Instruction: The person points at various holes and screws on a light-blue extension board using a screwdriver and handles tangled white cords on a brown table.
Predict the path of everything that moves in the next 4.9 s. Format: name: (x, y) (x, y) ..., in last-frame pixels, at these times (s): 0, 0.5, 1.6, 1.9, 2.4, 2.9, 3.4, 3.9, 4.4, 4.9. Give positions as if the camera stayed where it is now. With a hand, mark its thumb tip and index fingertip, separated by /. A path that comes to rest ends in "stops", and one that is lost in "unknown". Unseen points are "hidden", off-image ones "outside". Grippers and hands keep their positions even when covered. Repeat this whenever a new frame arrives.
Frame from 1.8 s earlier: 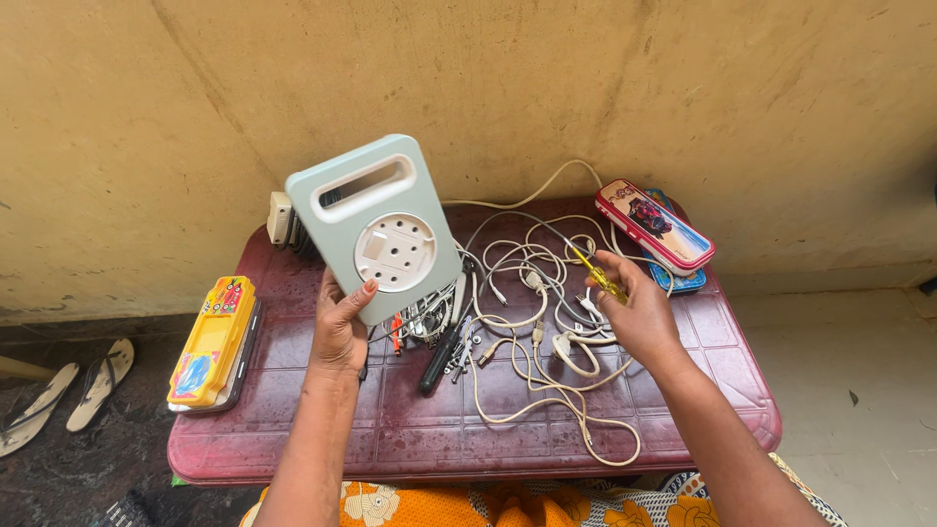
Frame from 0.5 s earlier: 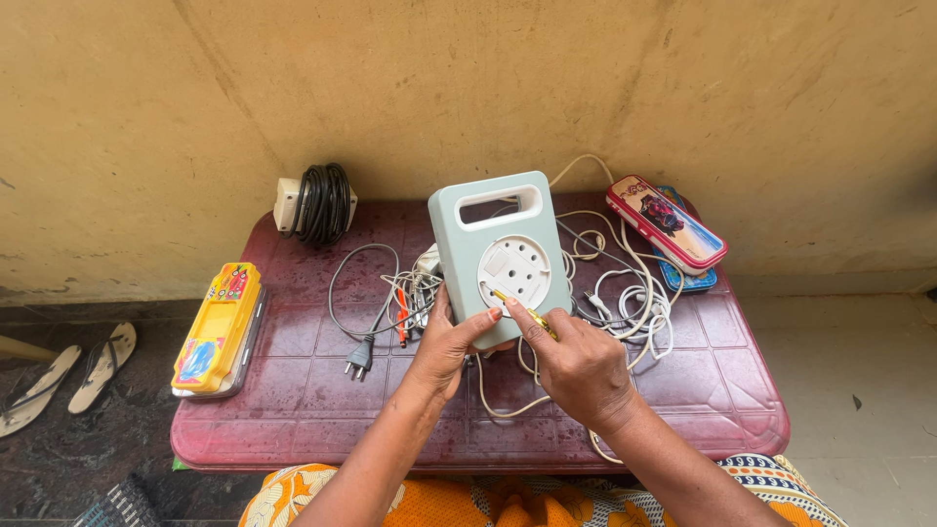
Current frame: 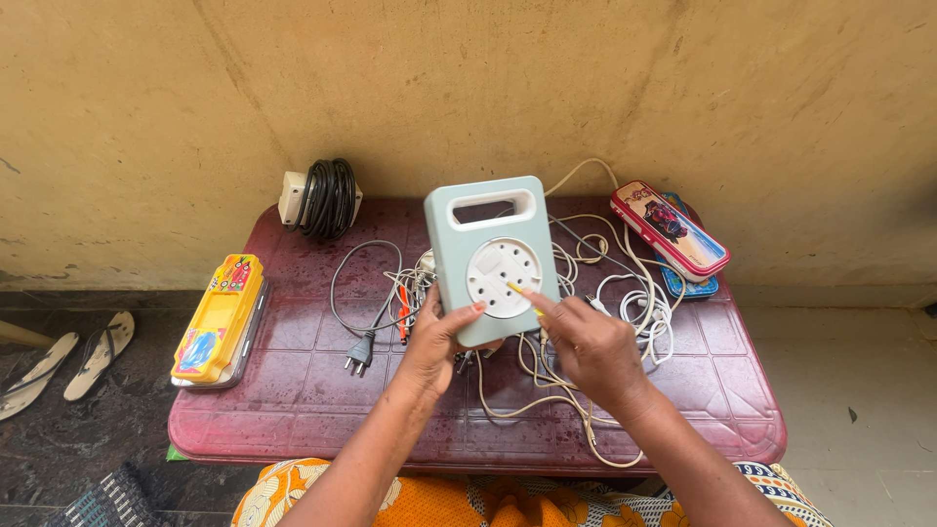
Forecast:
light-blue extension board with grey cord: (493, 261) (485, 257) (512, 269) (434, 239) (415, 235) (378, 221) (369, 245) (345, 243) (412, 250) (420, 250)
yellow screwdriver: (529, 299) (552, 295) (527, 312) (593, 256) (593, 274) (587, 295) (782, 230) (605, 255) (395, 336) (377, 304)
left hand: (480, 307)/(463, 270) (447, 285)/(446, 263) (472, 289)/(472, 273) (392, 261)/(409, 258) (379, 265)/(392, 252) (349, 265)/(356, 236) (348, 289)/(337, 255) (296, 278)/(316, 249) (348, 267)/(377, 254) (366, 271)/(384, 254)
right hand: (543, 321)/(527, 288) (572, 313)/(555, 290) (525, 327)/(518, 302) (600, 275)/(596, 252) (581, 287)/(582, 280) (568, 308)/(589, 288) (741, 234)/(755, 218) (602, 285)/(610, 237) (407, 365)/(391, 321) (400, 349)/(376, 305)

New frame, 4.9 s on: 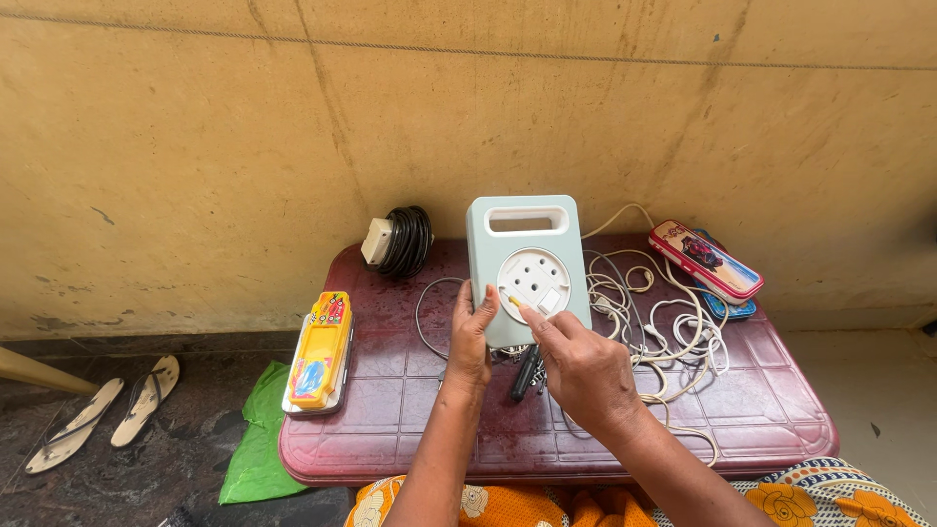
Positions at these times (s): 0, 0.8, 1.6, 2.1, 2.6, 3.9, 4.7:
light-blue extension board with grey cord: (530, 271) (503, 266) (541, 270) (481, 257) (501, 275) (544, 326) (519, 269)
yellow screwdriver: (521, 307) (561, 326) (559, 314) (620, 258) (564, 300) (540, 341) (620, 328)
left hand: (491, 287)/(493, 275) (459, 279)/(468, 271) (515, 289)/(505, 273) (442, 278)/(448, 265) (460, 288)/(464, 276) (484, 290)/(502, 292) (473, 293)/(460, 275)
right hand: (540, 343)/(523, 308) (571, 344)/(564, 321) (558, 325)/(554, 305) (622, 280)/(623, 253) (584, 312)/(570, 285) (561, 344)/(532, 326) (599, 335)/(595, 323)

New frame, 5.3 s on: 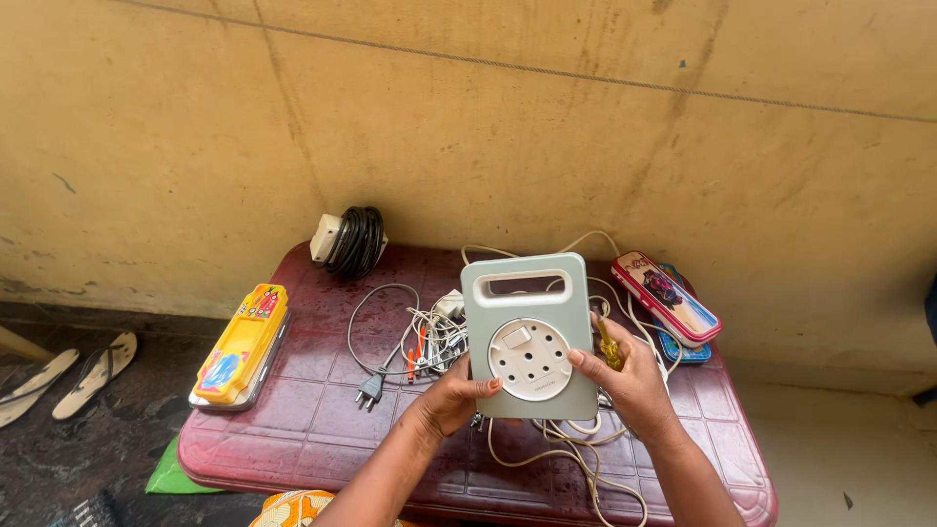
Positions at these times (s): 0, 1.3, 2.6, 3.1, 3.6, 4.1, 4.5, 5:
light-blue extension board with grey cord: (529, 337) (462, 285) (520, 315) (486, 298) (504, 309) (516, 313) (480, 294) (456, 276)
yellow screwdriver: (606, 341) (591, 317) (533, 347) (561, 335) (537, 360) (523, 351) (614, 302) (596, 315)
left hand: (495, 385)/(513, 346) (445, 326)/(437, 295) (514, 350)/(493, 318) (458, 320)/(453, 303) (471, 331)/(465, 301) (495, 338)/(485, 315) (453, 315)/(459, 307) (448, 328)/(446, 292)
right hand: (573, 356)/(578, 319) (586, 329)/(592, 301) (540, 374)/(522, 334) (571, 352)/(565, 328) (573, 369)/(549, 355) (532, 370)/(527, 346) (612, 323)/(613, 299) (593, 337)/(598, 301)

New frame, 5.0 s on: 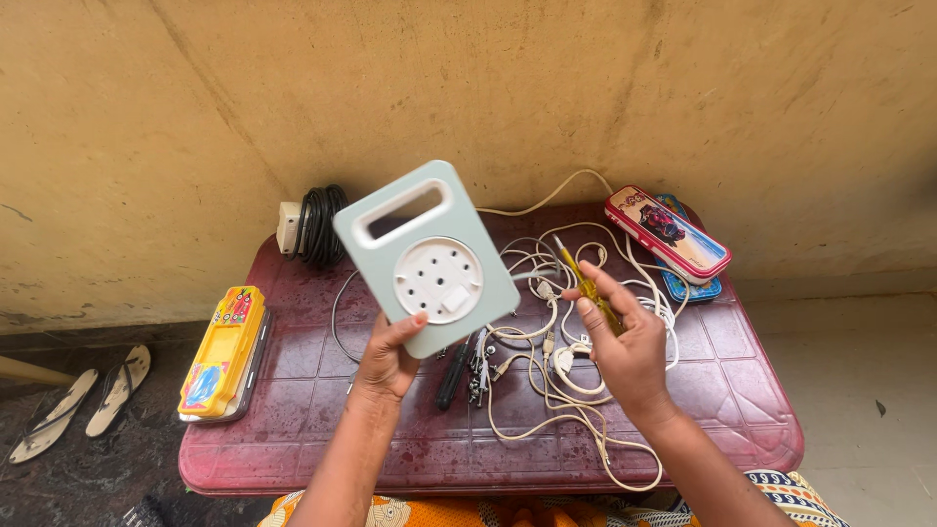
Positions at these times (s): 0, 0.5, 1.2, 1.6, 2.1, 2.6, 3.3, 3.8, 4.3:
light-blue extension board with grey cord: (426, 259) (498, 291) (508, 300) (456, 275) (480, 283) (495, 281) (398, 259) (462, 286) (487, 310)
yellow screwdriver: (584, 281) (507, 314) (537, 295) (538, 330) (516, 350) (509, 332) (602, 271) (530, 323) (532, 344)
left hand: (422, 319)/(422, 276) (486, 348)/(469, 297) (509, 353)/(478, 298) (439, 314)/(426, 280) (456, 318)/(442, 281) (482, 325)/(457, 283) (361, 286)/(374, 275) (420, 307)/(423, 283) (452, 331)/(449, 296)
right hand: (582, 306)/(585, 265) (536, 353)/(514, 321) (558, 335)/(537, 297) (542, 344)/(535, 316) (526, 368)/(517, 345) (518, 347)/(513, 332) (603, 290)/(602, 261) (563, 335)/(539, 314) (575, 345)/(547, 336)

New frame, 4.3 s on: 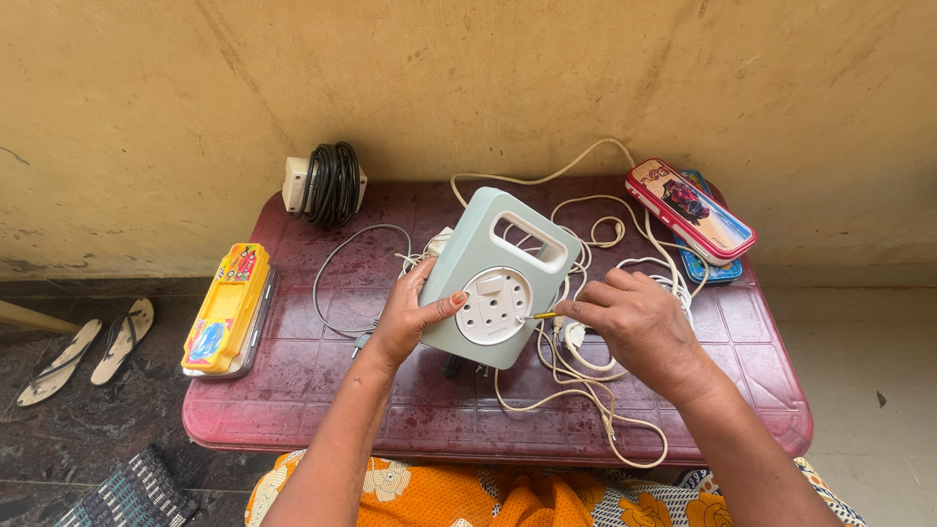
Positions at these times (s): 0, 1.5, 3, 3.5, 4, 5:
light-blue extension board with grey cord: (499, 278) (379, 205) (159, 213) (228, 207) (318, 204) (411, 233)
yellow screwdriver: (546, 315) (602, 244) (364, 214) (452, 95) outside (539, 301)
left hand: (463, 298)/(460, 262) (355, 255)/(382, 223) (143, 316)/(205, 227) (197, 302)/(247, 231) (303, 260)/(304, 222) (371, 257)/(377, 243)
right hand: (591, 318)/(563, 306) (603, 276)/(607, 236) (325, 223)/(327, 224) unknown

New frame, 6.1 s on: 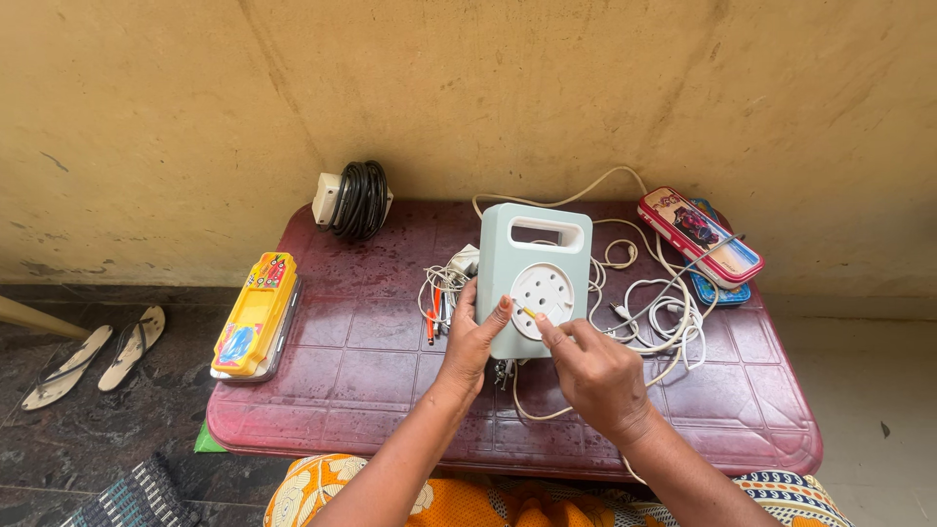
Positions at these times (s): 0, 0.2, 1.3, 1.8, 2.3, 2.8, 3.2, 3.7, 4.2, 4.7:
light-blue extension board with grey cord: (536, 281) (545, 287) (517, 272) (498, 261) (378, 217) (425, 241) (492, 263) (521, 273) (510, 272) (369, 220)
yellow screwdriver: (533, 315) (558, 296) (541, 326) (595, 279) (628, 286) (582, 301) (530, 323) (527, 323) (539, 321) (604, 299)
left hand: (509, 297)/(497, 275) (522, 303)/(508, 280) (490, 288)/(482, 272) (458, 279)/(471, 268) (340, 260)/(366, 234) (399, 272)/(399, 249) (464, 283)/(461, 262) (500, 296)/(482, 265) (485, 290)/(475, 264) (329, 253)/(353, 231)
right hand: (557, 342)/(538, 314) (570, 319)/(562, 296) (553, 341)/(543, 319) (594, 297)/(591, 292) (602, 294)/(603, 282) (582, 320)/(578, 280) (540, 346)/(527, 314) (540, 348)/(526, 319) (547, 332)/(545, 305) (593, 309)/(598, 290)

